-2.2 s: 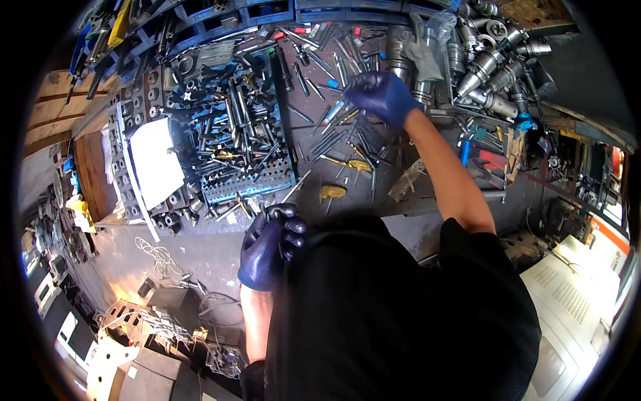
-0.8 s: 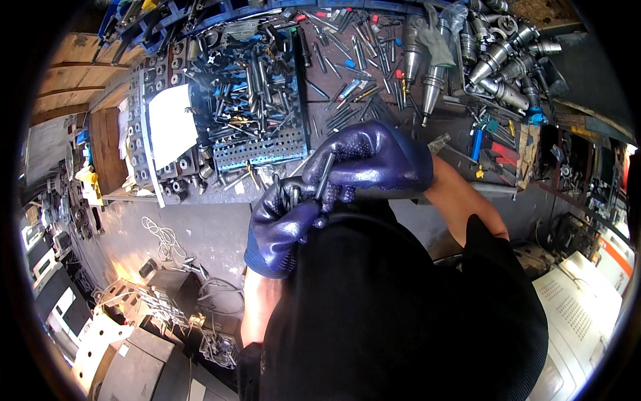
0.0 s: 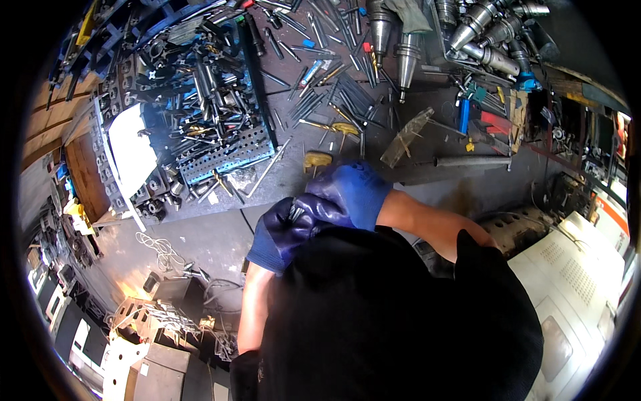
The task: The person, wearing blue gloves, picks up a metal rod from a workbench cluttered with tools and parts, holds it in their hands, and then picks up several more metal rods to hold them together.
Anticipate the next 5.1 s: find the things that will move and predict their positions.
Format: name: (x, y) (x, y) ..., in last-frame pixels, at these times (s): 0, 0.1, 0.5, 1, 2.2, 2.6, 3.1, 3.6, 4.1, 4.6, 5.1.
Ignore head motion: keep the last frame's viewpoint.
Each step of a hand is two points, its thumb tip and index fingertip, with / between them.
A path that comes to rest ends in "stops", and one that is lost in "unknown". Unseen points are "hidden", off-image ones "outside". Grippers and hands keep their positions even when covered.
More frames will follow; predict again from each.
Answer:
bunch of metal rods: (295, 212) (298, 205) (294, 206) (294, 193) (298, 204) (290, 208) (293, 207) (289, 211) (297, 209) (289, 217) (267, 229)
long steel rod: hidden hidden (362, 150) (362, 150) (362, 150) (362, 150) (362, 150) (364, 142) (345, 151) (318, 171) (283, 136)
left hand: (310, 222)/(310, 208) (308, 217)/(310, 202) (299, 193)/(307, 176) (297, 177)/(302, 155) (281, 178)/(295, 171) (261, 179)/(282, 170) (268, 176)/(285, 168) (264, 178)/(284, 170) (288, 182)/(305, 174) (293, 199)/(305, 186) (260, 207)/(269, 197)
right hand: (310, 203)/(314, 193) (324, 190)/(327, 181) (370, 129)/(377, 125) (333, 178)/(331, 182) (329, 191)/(332, 181) (352, 129)/(364, 123) (404, 133)/(413, 130) (359, 151)/(367, 151) (347, 153)/(331, 155) (326, 167)/(311, 164) (290, 159)/(283, 148)

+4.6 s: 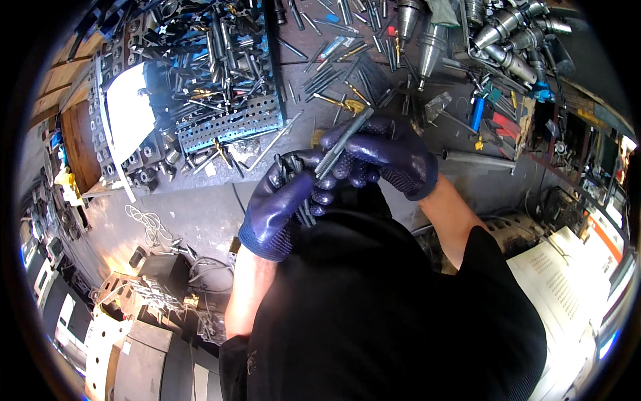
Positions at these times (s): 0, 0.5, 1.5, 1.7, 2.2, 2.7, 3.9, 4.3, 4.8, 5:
bunch of metal rods: (297, 192) (268, 206) (229, 222) (226, 215) (217, 217) (237, 204) (273, 204) (272, 199) (295, 175) (286, 179)
long steel rod: (344, 142) (305, 100) hidden hidden hidden hidden hidden hidden hidden hidden
left hand: (305, 174)/(318, 161) (264, 180)/(274, 171) (213, 197)/(220, 186) (210, 193)/(217, 182) (200, 195)/(209, 185) (220, 180)/(238, 167) (263, 180)/(279, 167) (259, 171)/(277, 157) (269, 145)/(290, 135) (269, 155)/(287, 140)
right hand: (346, 142)/(329, 138) (307, 129)/(299, 117) (142, 8)/outside (163, 3)/outside (164, 10)/outside (361, 28)/(363, 18) (319, 70)/(315, 61) (326, 57)/(330, 46) (302, 149)/(302, 131) (333, 84)/(336, 68)

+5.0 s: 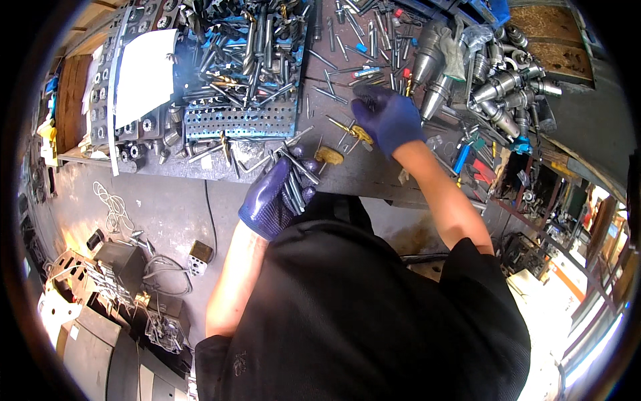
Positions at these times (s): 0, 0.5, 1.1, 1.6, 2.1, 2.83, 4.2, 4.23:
bunch of metal rods: (290, 186) (278, 190) (263, 202) (258, 206) (251, 210) (254, 209) (232, 197) (231, 197)
thin steel rod: (299, 166) (287, 167) (269, 171) (261, 175) (260, 178) (254, 175) hidden hidden
pair of short steel rods: hidden hidden (298, 147) (293, 155) (289, 155) (279, 168) hidden hidden
left hand: (280, 160)/(298, 149) (267, 171)/(281, 145) (250, 183)/(262, 146) (245, 196)/(258, 151) (240, 202)/(254, 153) (245, 215)/(258, 155) (218, 231)/(224, 154) (217, 231)/(224, 153)
right hand: (351, 109)/(356, 95) (334, 92)/(345, 87) (312, 173)/(303, 167) (307, 182)/(303, 175) (306, 185)/(304, 173) (287, 198)/(280, 174) (274, 182)/(270, 151) (274, 181)/(269, 151)

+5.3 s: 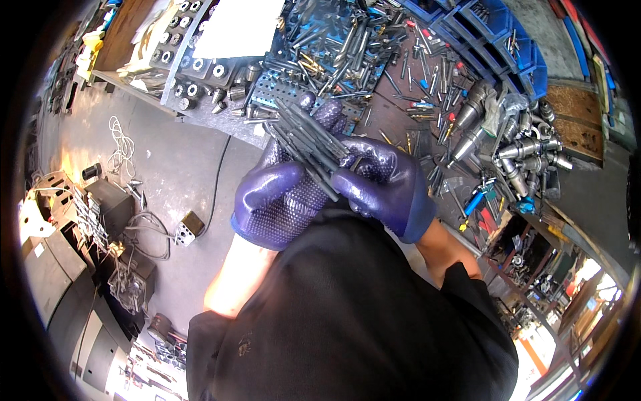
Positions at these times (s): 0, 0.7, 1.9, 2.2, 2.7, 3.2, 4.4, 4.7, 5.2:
bunch of metal rods: (307, 148) (306, 156) (306, 152) (301, 153) (291, 156) (295, 143) (319, 153) (313, 154) (311, 168)
small steel rod: hidden hidden (322, 164) (309, 191) (368, 50) hidden hidden hidden hidden
left hand: (294, 170)/(312, 115) (284, 170)/(302, 119) (281, 141)/(295, 105) (274, 136)/(290, 105) (264, 139)/(282, 109) (251, 127)/(286, 96) (265, 148)/(302, 131) (262, 149)/(306, 127) (265, 135)/(306, 127)
right hand: (336, 177)/(334, 147) (337, 176)/(335, 172) (347, 176)/(344, 165) (339, 194)/(337, 190) (382, 66)/(360, 70) (340, 165)/(344, 158) (352, 176)/(364, 142) (348, 177)/(358, 144) (385, 156)/(387, 140)

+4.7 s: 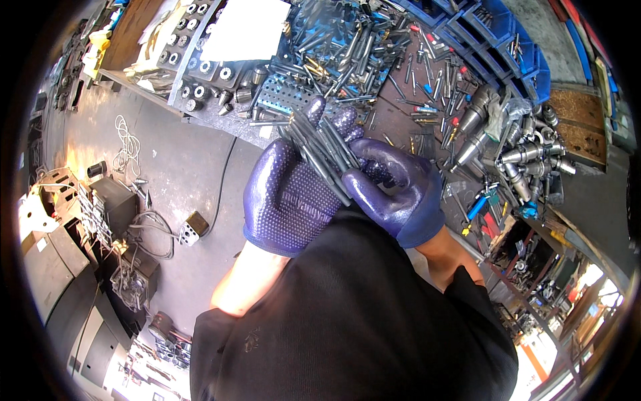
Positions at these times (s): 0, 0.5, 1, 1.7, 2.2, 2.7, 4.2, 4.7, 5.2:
bunch of metal rods: (320, 155) (318, 169) (341, 170) (348, 163) (335, 168) (319, 170) (336, 165) (354, 169) (363, 173)
pile of loose drill bits: (438, 83) (438, 83) (441, 86) (425, 107) (410, 146) stops
left hand: (271, 148)/(314, 128) (274, 135)/(314, 129) (313, 132)/(348, 133) (322, 125)/(354, 124) (304, 133)/(337, 127) (283, 137)/(321, 129) (313, 131)/(342, 124) (333, 127)/(365, 133) (356, 135)/(375, 140)
right hand: (354, 178)/(364, 147) (391, 159)/(393, 144) (444, 90)/(458, 87) (423, 109)/(432, 103) (406, 77)/(412, 79) (418, 67)/(422, 69) (423, 122)/(431, 120) (447, 178)/(447, 169) (424, 177)/(435, 171)

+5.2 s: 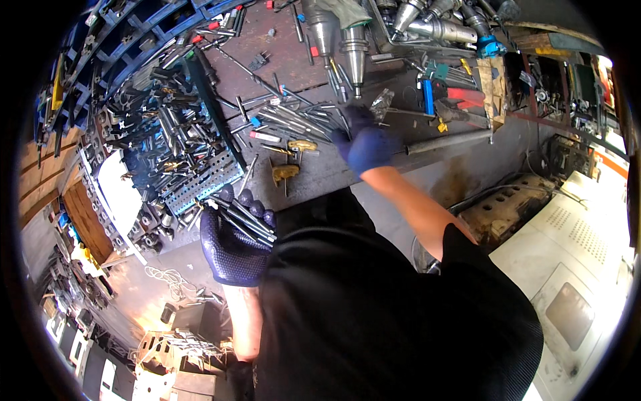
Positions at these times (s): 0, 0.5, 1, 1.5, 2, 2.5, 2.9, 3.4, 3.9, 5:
bunch of metal rods: (244, 221) (250, 215) (240, 228) (231, 239) (229, 239) (223, 251) (219, 253) (212, 257) (206, 256) (197, 256)
long thick steel rod: hidden hidden hidden hidden hidden hidden (196, 139) (146, 193) (139, 184) hidden
left hand: (208, 208)/(228, 187) (208, 202)/(232, 181) (201, 218)/(220, 194) (194, 232)/(207, 208) (194, 234)/(207, 210) (191, 248)/(198, 226) (190, 252)/(193, 232) (186, 258)/(186, 238) (181, 257)/(181, 238) (175, 257)/(174, 239)
right hand: (340, 127)/(346, 110) (377, 118)/(380, 108) (342, 73)/(342, 75) (345, 81)/(344, 78) (340, 95)/(343, 94) (339, 95)/(341, 88) (199, 132)/(194, 119) (149, 185)/(137, 174) (134, 170)/(128, 164) (136, 121)/(132, 114)

